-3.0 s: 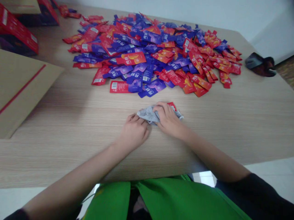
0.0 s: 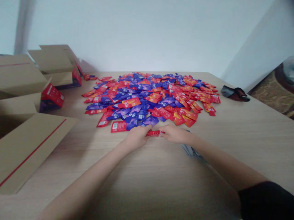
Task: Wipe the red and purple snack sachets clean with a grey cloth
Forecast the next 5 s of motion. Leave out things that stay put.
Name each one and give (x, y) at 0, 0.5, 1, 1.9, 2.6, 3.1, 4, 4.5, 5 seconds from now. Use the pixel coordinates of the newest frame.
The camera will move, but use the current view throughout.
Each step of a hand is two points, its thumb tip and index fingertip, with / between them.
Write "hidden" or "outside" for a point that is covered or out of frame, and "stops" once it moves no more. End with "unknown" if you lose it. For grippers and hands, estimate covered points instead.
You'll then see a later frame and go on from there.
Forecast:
grey cloth: (192, 151) (192, 151) (192, 151) (192, 151) (192, 151) (188, 141) (161, 149) (159, 147) (158, 148)
red snack sachet: (155, 133) (141, 78) (142, 82) hidden hidden hidden hidden hidden hidden
purple snack sachet: hidden hidden hidden (163, 77) (159, 156) (156, 152) (153, 152) (151, 155) (151, 155)
left hand: (147, 135)/(151, 131) (137, 81)/(139, 78) (139, 84)/(138, 81) (166, 83)/(163, 83) (150, 158)/(154, 161) (144, 164)/(149, 152) (144, 171)/(148, 155) (145, 171)/(149, 155) (146, 164)/(148, 152)

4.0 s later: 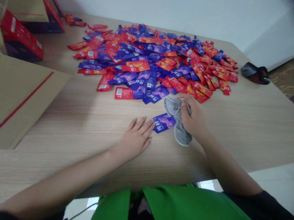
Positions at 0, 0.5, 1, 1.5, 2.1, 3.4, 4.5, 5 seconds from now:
grey cloth: (178, 119) (171, 118) (174, 118) (178, 118) (168, 120) (161, 123) (152, 115) (173, 114)
purple snack sachet: (163, 122) (161, 125) (165, 125) (162, 120) (161, 126) (160, 123) (169, 117) (163, 123)
left hand: (151, 138)/(155, 125) (152, 138)/(156, 125) (157, 133)/(158, 122) (164, 134)/(172, 136) (150, 137)/(155, 127) (152, 143)/(154, 130) stops
right hand: (182, 104)/(175, 101) (169, 119)/(166, 113) unknown

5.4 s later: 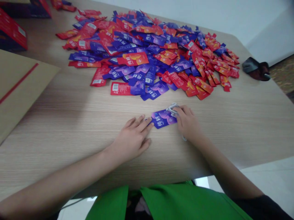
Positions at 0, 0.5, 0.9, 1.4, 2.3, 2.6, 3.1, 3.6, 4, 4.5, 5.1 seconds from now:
grey cloth: (175, 111) (160, 114) (170, 113) (175, 111) (193, 125) (184, 125) (203, 124) (165, 115) (183, 118) (189, 117) (189, 115)
purple snack sachet: (163, 119) (163, 118) (161, 119) (162, 117) (169, 115) (170, 112) (167, 106) (157, 127) (165, 130) (165, 119) (169, 118)
left hand: (149, 140)/(153, 125) (149, 140)/(153, 125) (149, 140)/(154, 125) (149, 140)/(154, 125) (157, 116)/(157, 106) (165, 121)/(174, 113) (166, 105)/(162, 106) (158, 122)/(157, 116) (159, 122)/(166, 113) (155, 124)/(151, 123) (155, 132)/(158, 122)
right hand: (177, 116)/(171, 110) (163, 123)/(157, 114) (173, 122)/(164, 113) (178, 116)/(169, 107) (195, 115)/(187, 107) (186, 124)/(177, 116) (204, 116)/(196, 110) (173, 116)/(164, 110) (184, 110)/(177, 104) (189, 109)/(184, 103) (191, 105)/(186, 100)

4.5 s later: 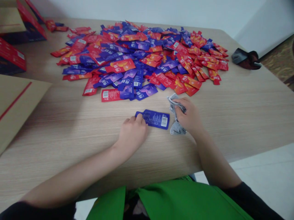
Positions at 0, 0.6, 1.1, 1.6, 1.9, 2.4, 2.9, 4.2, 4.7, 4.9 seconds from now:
grey cloth: (176, 115) (177, 113) (147, 111) (169, 92) (155, 99) (143, 101) (165, 99) (155, 105) (143, 108) (146, 107)
purple snack sachet: (154, 119) (158, 118) (162, 116) (157, 115) (154, 116) (167, 113) (186, 113) (154, 119) (166, 120) (168, 119)
left hand: (144, 125)/(142, 124) (146, 133)/(149, 122) (145, 133)/(147, 123) (148, 133)/(149, 120) (146, 132)/(149, 120) (147, 132)/(149, 121) (152, 132)/(153, 119) (142, 137)/(149, 125) (145, 138)/(150, 127) (142, 139)/(150, 126)
right hand: (176, 106)/(171, 101) (177, 103)/(172, 98) (144, 120)/(144, 108) (167, 104)/(163, 92) (156, 109)/(154, 101) (148, 109)/(143, 99) (167, 108)/(164, 99) (159, 105)/(150, 98) (146, 116)/(141, 107) (148, 117)/(144, 108)

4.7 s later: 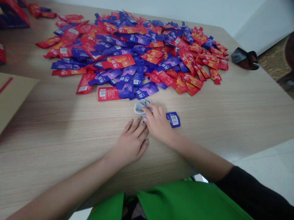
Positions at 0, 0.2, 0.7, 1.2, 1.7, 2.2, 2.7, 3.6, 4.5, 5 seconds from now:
grey cloth: (143, 108) (147, 107) (181, 102) (173, 105) (173, 105) (173, 105) (173, 105) (173, 105) (183, 106) (164, 108)
purple snack sachet: (168, 120) (170, 120) (163, 121) (157, 113) (126, 20) (137, 41) hidden hidden hidden hidden
purple snack sachet: hidden hidden hidden hidden hidden hidden (155, 16) (158, 97) (159, 123) (157, 124)
left hand: (147, 140)/(151, 128) (144, 141)/(151, 127) (148, 132)/(152, 126) (150, 120)/(152, 109) (119, 20)/(127, 14) (130, 41)/(130, 29) (151, 25)/(149, 13) (164, 123)/(150, 133) (148, 145)/(150, 129) (145, 141)/(151, 130)
right hand: (147, 117)/(142, 108) (150, 118)/(145, 108) (183, 111)/(179, 103) (163, 115)/(159, 109) (134, 22)/(126, 14) (145, 37)/(145, 32) (159, 23)/(157, 20) (165, 101)/(154, 88) (182, 106)/(179, 97) (165, 116)/(162, 108)

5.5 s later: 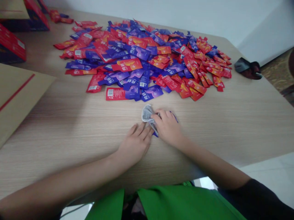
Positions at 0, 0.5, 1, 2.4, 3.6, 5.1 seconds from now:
grey cloth: (149, 116) (148, 118) (164, 114) (159, 121) (166, 120) (177, 111)
purple snack sachet: (162, 125) (164, 123) (161, 125) (165, 122) (156, 120) (161, 131)
left hand: (148, 140)/(153, 131) (149, 139)/(154, 131) (149, 138)/(155, 129) (150, 138)/(155, 128) (155, 128)/(150, 118) (154, 129)/(159, 121)
right hand: (156, 122)/(151, 118) (156, 122)/(149, 113) (171, 118)/(162, 106) (169, 124)/(160, 115) (175, 123)/(165, 114) (176, 107)/(172, 102)

